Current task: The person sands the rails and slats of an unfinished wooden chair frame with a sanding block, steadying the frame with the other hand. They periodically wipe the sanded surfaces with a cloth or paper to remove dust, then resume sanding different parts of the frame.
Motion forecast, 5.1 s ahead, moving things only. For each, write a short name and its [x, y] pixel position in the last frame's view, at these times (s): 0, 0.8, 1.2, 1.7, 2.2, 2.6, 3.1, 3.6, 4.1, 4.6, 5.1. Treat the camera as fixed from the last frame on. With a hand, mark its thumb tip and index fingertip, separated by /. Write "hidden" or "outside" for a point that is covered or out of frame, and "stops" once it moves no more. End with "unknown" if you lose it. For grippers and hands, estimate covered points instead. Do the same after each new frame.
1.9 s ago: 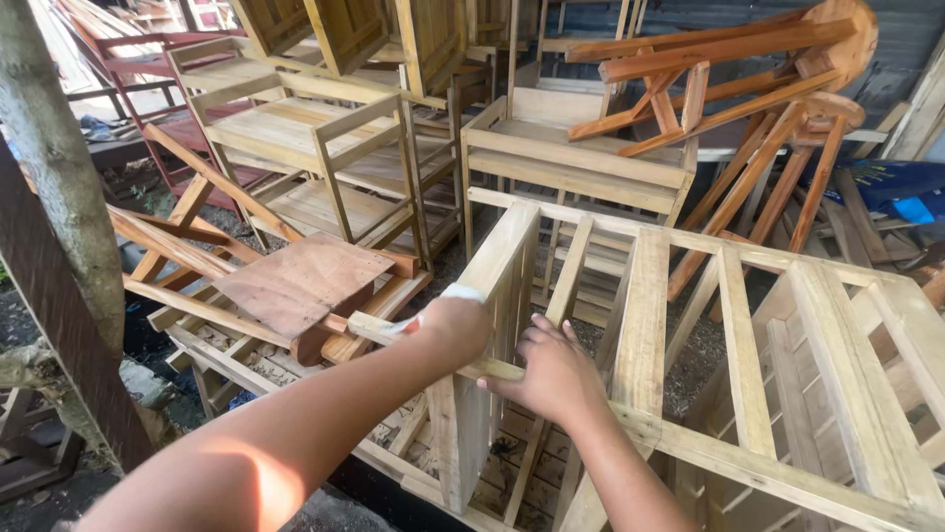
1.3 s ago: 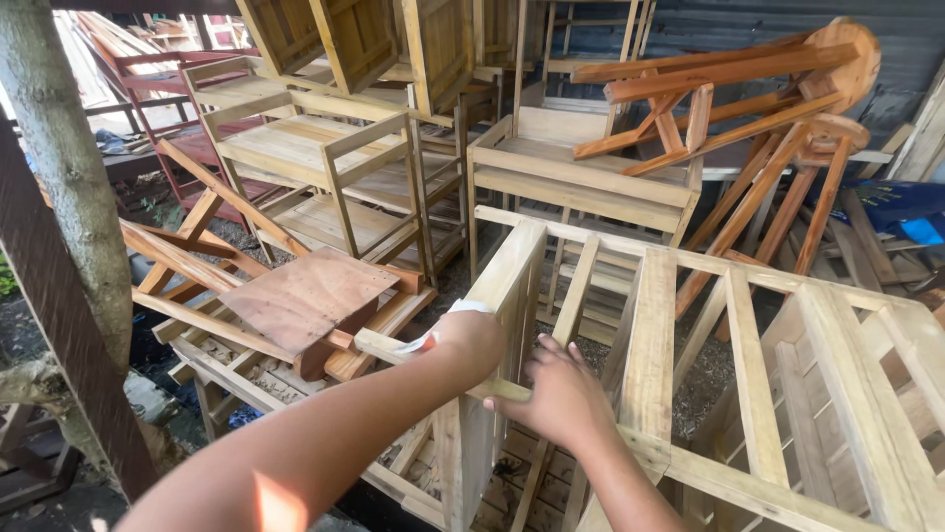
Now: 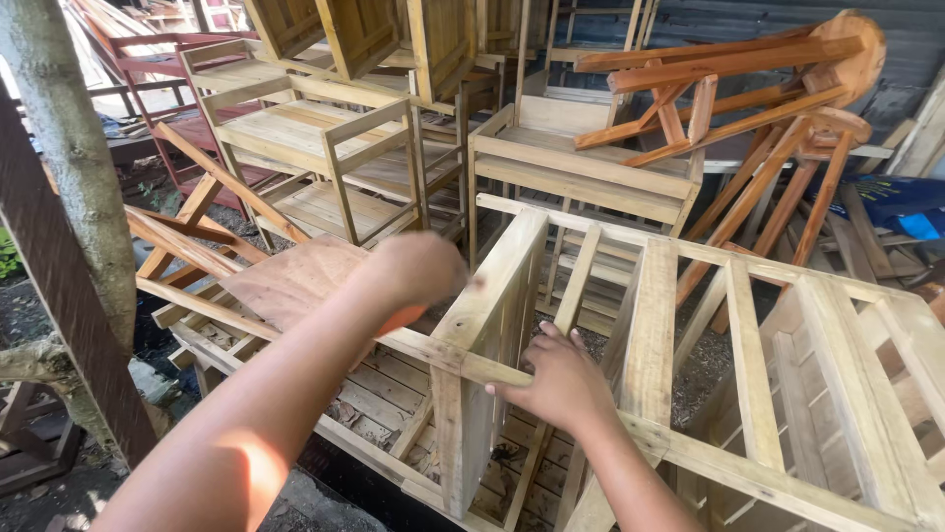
orange sandpaper sheet with white backing: [402, 316] [423, 318] [433, 299] [422, 307] [411, 306] [408, 306] [427, 288] [463, 270] [431, 291] [485, 313] [541, 293]
left hand: [478, 295]/[451, 292] [482, 320]/[482, 308] [487, 300]/[484, 293] [475, 310]/[478, 296] [464, 305]/[456, 304] [460, 304]/[454, 314] [491, 266]/[484, 276] [490, 282]/[488, 278] [484, 293]/[475, 294] [513, 295]/[515, 291] [518, 252]/[512, 257]
right hand: [485, 390]/[528, 367] [486, 391]/[522, 369] [483, 383]/[512, 382] [482, 380]/[511, 379] [481, 379]/[511, 376] [479, 379]/[516, 383] [480, 381]/[514, 384] [482, 377]/[518, 385] [480, 370]/[517, 379] [523, 340]/[544, 304] [553, 294]/[553, 277]

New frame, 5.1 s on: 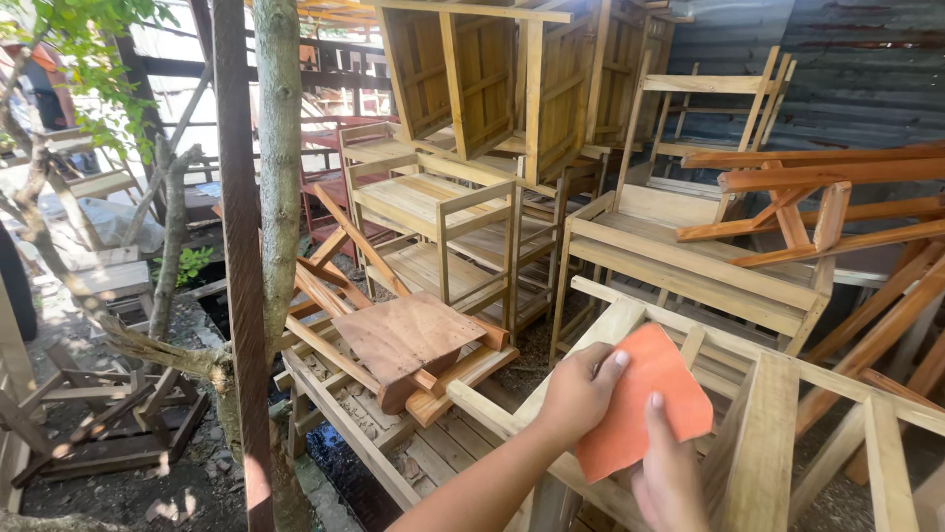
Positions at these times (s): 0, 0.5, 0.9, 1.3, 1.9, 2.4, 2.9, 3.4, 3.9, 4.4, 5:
orange sandpaper sheet with white backing: [642, 402] [576, 380] [581, 388] [573, 402] [589, 374] [602, 364] [613, 347] [614, 344] [616, 342] [612, 348] [580, 378]
left hand: [621, 356]/[613, 358] [527, 394]/[512, 396] [526, 390]/[516, 396] [520, 386]/[512, 383] [498, 387]/[494, 380] [498, 388]/[500, 388] [498, 388]/[499, 389] [499, 389]/[500, 392] [500, 391]/[503, 398] [501, 389]/[503, 394] [491, 380]/[491, 372]
right hand: [656, 406]/[657, 385] [578, 399]/[560, 362] [589, 409]/[561, 376] [587, 431]/[555, 393] [600, 390]/[573, 368] [600, 380]/[584, 356] [616, 365]/[593, 334] [608, 357]/[591, 334] [615, 356]/[588, 332] [609, 361]/[582, 332] [584, 400]/[552, 374]

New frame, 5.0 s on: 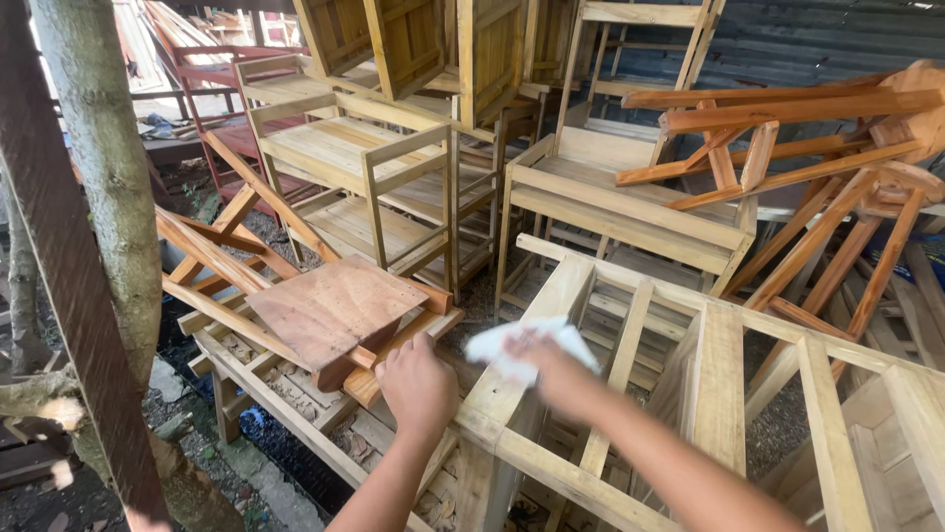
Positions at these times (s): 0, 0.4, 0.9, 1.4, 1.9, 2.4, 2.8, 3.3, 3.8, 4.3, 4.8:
orange sandpaper sheet with white backing: [529, 349] [543, 336] [519, 388] [506, 423] [514, 425] [520, 432] [517, 427] [529, 425] [531, 435] [521, 416] [528, 426]
left hand: [429, 359]/[429, 350] [431, 362]/[430, 354] [433, 358]/[436, 351] [400, 350]/[402, 340] [407, 349]/[407, 341] [411, 350]/[412, 348] [412, 351]/[417, 345] stops
right hand: [534, 372]/[498, 346] [555, 362]/[516, 333] [548, 406]/[502, 384] [543, 453]/[477, 423] [535, 443]/[487, 409] [541, 466]/[494, 416] [524, 454]/[484, 406] [548, 458]/[499, 411] [549, 469]/[503, 419] [538, 457]/[493, 404] [544, 462]/[496, 412]

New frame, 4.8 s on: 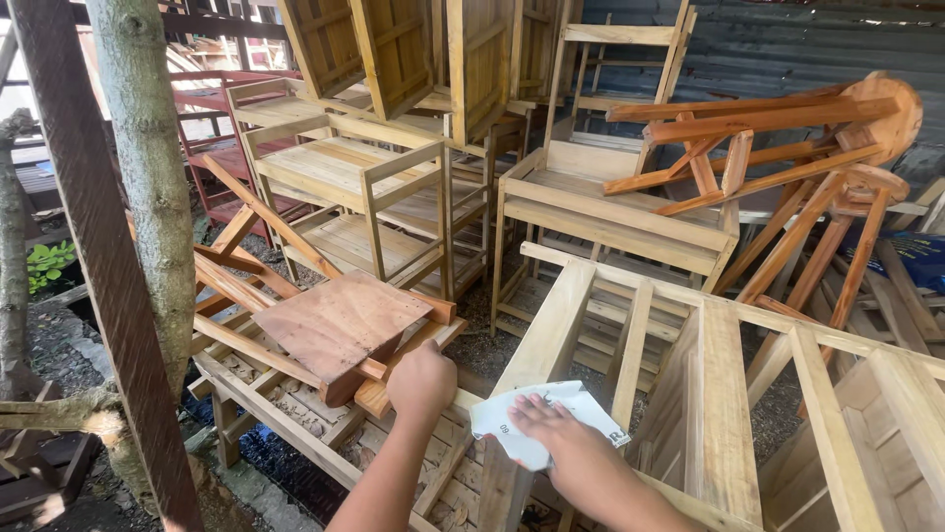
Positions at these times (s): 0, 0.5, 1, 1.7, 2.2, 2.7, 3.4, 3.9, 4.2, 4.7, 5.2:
orange sandpaper sheet with white backing: [543, 421] [544, 417] [535, 405] [532, 419] [537, 420] [569, 325] [578, 300] [579, 321] [597, 277] [593, 286] [585, 296]
left hand: [433, 359]/[436, 357] [432, 359]/[437, 353] [431, 359]/[435, 355] [435, 362]/[439, 356] [432, 358]/[437, 355] [432, 354]/[436, 354] [513, 364]/[500, 354] [542, 333]/[525, 343] [546, 339]/[527, 342] [550, 336]/[539, 335] [552, 324]/[543, 333]
right hand: [561, 454]/[513, 410] [564, 450]/[511, 405] [545, 432]/[503, 393] [544, 448]/[498, 407] [561, 458]/[499, 407] [565, 340]/[540, 310] [572, 305]/[551, 283] [583, 337]/[559, 309] [587, 275]/[576, 259] [585, 295]/[573, 275] [584, 310]/[562, 285]

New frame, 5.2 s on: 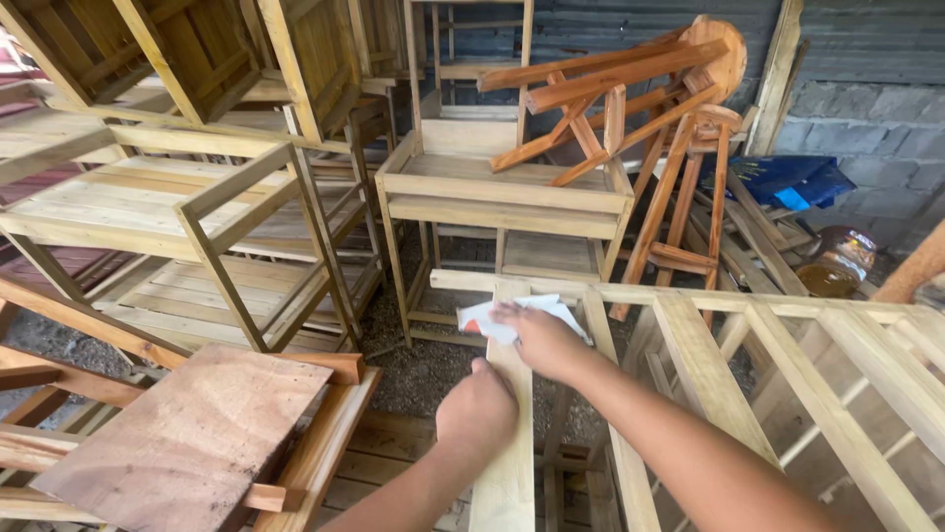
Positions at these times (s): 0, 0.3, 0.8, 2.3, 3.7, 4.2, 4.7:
orange sandpaper sheet with white backing: [521, 319] [520, 297] [562, 389] outside outside outside outside
left hand: [496, 374]/[485, 383] [495, 360]/[487, 373] [511, 446]/[491, 313] outside outside/[361, 510] outside/[330, 490] outside/[348, 497]
right hand: [526, 338]/[490, 312] [515, 319]/[484, 294] [579, 382]/[550, 362] outside/[678, 531] outside/[516, 481] outside/[499, 468] outside/[505, 471]

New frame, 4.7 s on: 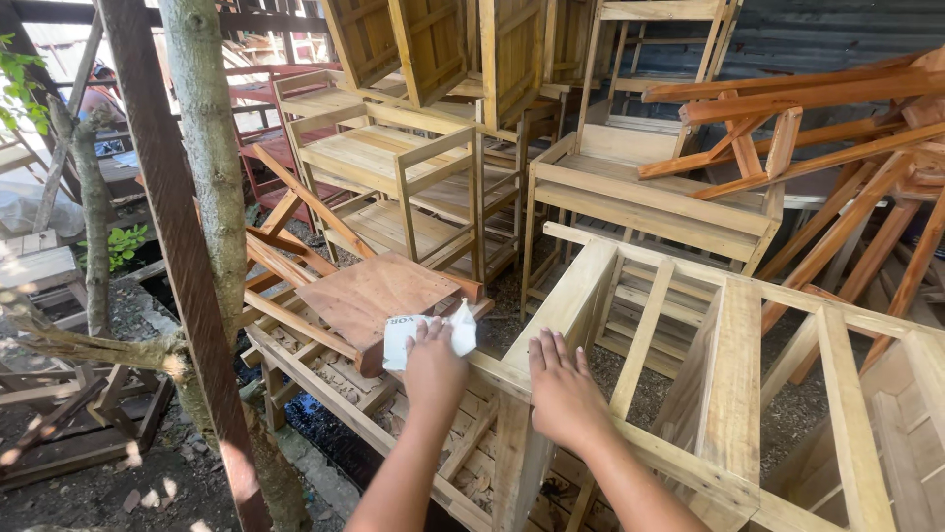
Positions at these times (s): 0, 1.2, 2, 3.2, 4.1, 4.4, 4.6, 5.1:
orange sandpaper sheet with white backing: [430, 337] [441, 348] [471, 360] [448, 341] [469, 358] [418, 346] [419, 364] [438, 340]
left hand: [454, 355]/[447, 321] [459, 369]/[456, 334] [492, 383]/[485, 347] [502, 338]/[479, 348] [509, 349]/[496, 361] [438, 315]/[428, 332] [394, 326]/[415, 328] [415, 355]/[442, 337]

